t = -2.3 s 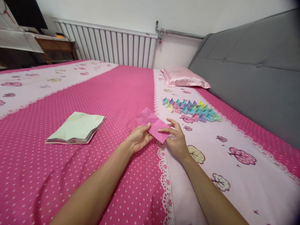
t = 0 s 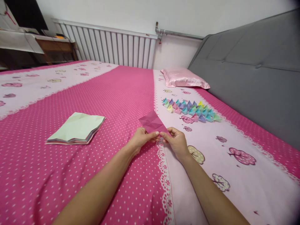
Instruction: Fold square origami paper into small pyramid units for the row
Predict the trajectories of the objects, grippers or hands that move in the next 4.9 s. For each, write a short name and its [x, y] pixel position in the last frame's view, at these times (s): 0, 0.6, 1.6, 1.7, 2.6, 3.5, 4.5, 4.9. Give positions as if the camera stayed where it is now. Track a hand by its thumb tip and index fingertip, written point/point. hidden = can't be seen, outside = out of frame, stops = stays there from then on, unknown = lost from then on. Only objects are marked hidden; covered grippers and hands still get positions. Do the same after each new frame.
pink origami paper: [154, 124] [156, 123] [152, 121] [151, 121] [159, 127] [160, 127] [163, 124] [165, 123]
left hand: [161, 133]/[161, 134] [158, 129]/[155, 135] [156, 126]/[152, 133] [155, 125]/[151, 133] [161, 132]/[158, 138] [155, 125]/[153, 133] [163, 141]/[160, 143] [163, 145]/[160, 146]
right hand: [163, 133]/[163, 133] [159, 136]/[162, 140] [156, 138]/[160, 142] [156, 138]/[159, 142] [161, 133]/[162, 136] [162, 132]/[165, 137] [163, 131]/[167, 135] [166, 130]/[169, 134]

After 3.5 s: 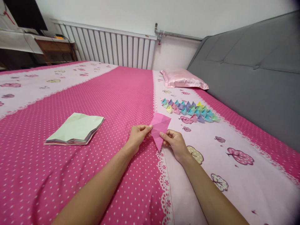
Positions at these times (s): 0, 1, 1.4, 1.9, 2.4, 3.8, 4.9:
pink origami paper: [159, 128] [162, 124] [164, 124] [162, 123] [164, 127] [157, 125] [159, 129]
left hand: [154, 126]/[152, 134] [162, 141]/[159, 143] [162, 145]/[160, 147] [158, 130]/[158, 131] [155, 130]/[159, 123] [159, 133]/[159, 129] [161, 137]/[161, 135]
right hand: [161, 133]/[164, 138] [163, 131]/[167, 136] [165, 130]/[168, 135] [162, 132]/[165, 135] [166, 130]/[174, 116] [163, 131]/[163, 131] [159, 134]/[159, 134]

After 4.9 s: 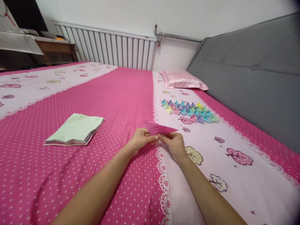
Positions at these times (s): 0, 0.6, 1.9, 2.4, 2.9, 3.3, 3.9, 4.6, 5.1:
pink origami paper: [158, 129] [156, 129] [160, 131] [161, 133] [166, 138] [164, 138] [160, 141] [158, 145] [156, 144]
left hand: [161, 137]/[160, 135] [160, 137]/[157, 139] [156, 130]/[154, 134] [157, 130]/[156, 135] [163, 134]/[165, 136] [172, 147]/[168, 130] [154, 142]/[165, 135] [156, 148]/[159, 138] [159, 148]/[155, 136]
right hand: [159, 135]/[159, 135] [169, 128]/[169, 130] [165, 132]/[165, 124] [163, 134]/[165, 124] [160, 136]/[164, 125] [163, 137]/[162, 129] [166, 141]/[159, 129] [164, 147]/[154, 136] [158, 148]/[155, 135]

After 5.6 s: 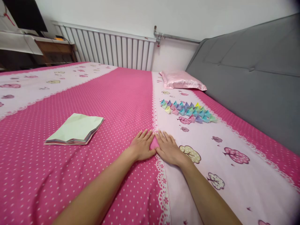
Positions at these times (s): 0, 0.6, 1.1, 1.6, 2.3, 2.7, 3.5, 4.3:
left hand: [158, 149]/[155, 134] [156, 151]/[156, 140] [151, 150]/[149, 155] [150, 147]/[154, 145] [152, 148]/[158, 144] [152, 146]/[157, 142] [152, 143]/[155, 143] [150, 140]/[150, 140]
right hand: [157, 147]/[156, 134] [157, 152]/[158, 139] [162, 154]/[160, 159] [164, 149]/[159, 141] [164, 147]/[159, 141] [164, 147]/[159, 141] [162, 147]/[160, 140] [160, 140]/[159, 139]

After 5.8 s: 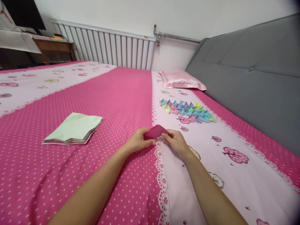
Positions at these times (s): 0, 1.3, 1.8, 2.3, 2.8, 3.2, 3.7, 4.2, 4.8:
left hand: [152, 142]/[156, 136] [157, 137]/[156, 138] [157, 134]/[160, 134] [159, 137]/[159, 137] [158, 136]/[156, 140] [156, 133]/[153, 140] [156, 133]/[156, 137] [157, 137]/[155, 137] [157, 136]/[156, 134]
right hand: [162, 134]/[159, 134] [159, 136]/[160, 133] [162, 134]/[158, 133] [158, 136]/[160, 130] [161, 133]/[162, 125] [164, 132]/[165, 125] [166, 130]/[165, 128] [158, 137]/[157, 129] [159, 136]/[157, 132]

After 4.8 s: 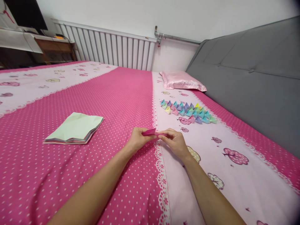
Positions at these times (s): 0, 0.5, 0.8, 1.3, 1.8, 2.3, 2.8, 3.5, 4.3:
pink origami paper: [153, 133] [152, 134] [154, 136] [159, 138] [159, 138] [158, 136] [159, 137] [159, 132] [158, 138]
right hand: [160, 136]/[157, 133] [161, 135]/[159, 136] [159, 136]/[159, 136] [162, 133]/[164, 135] [162, 134]/[162, 134] [161, 135]/[160, 134] [162, 135]/[161, 134] [164, 131]/[163, 130] [166, 129]/[165, 134]

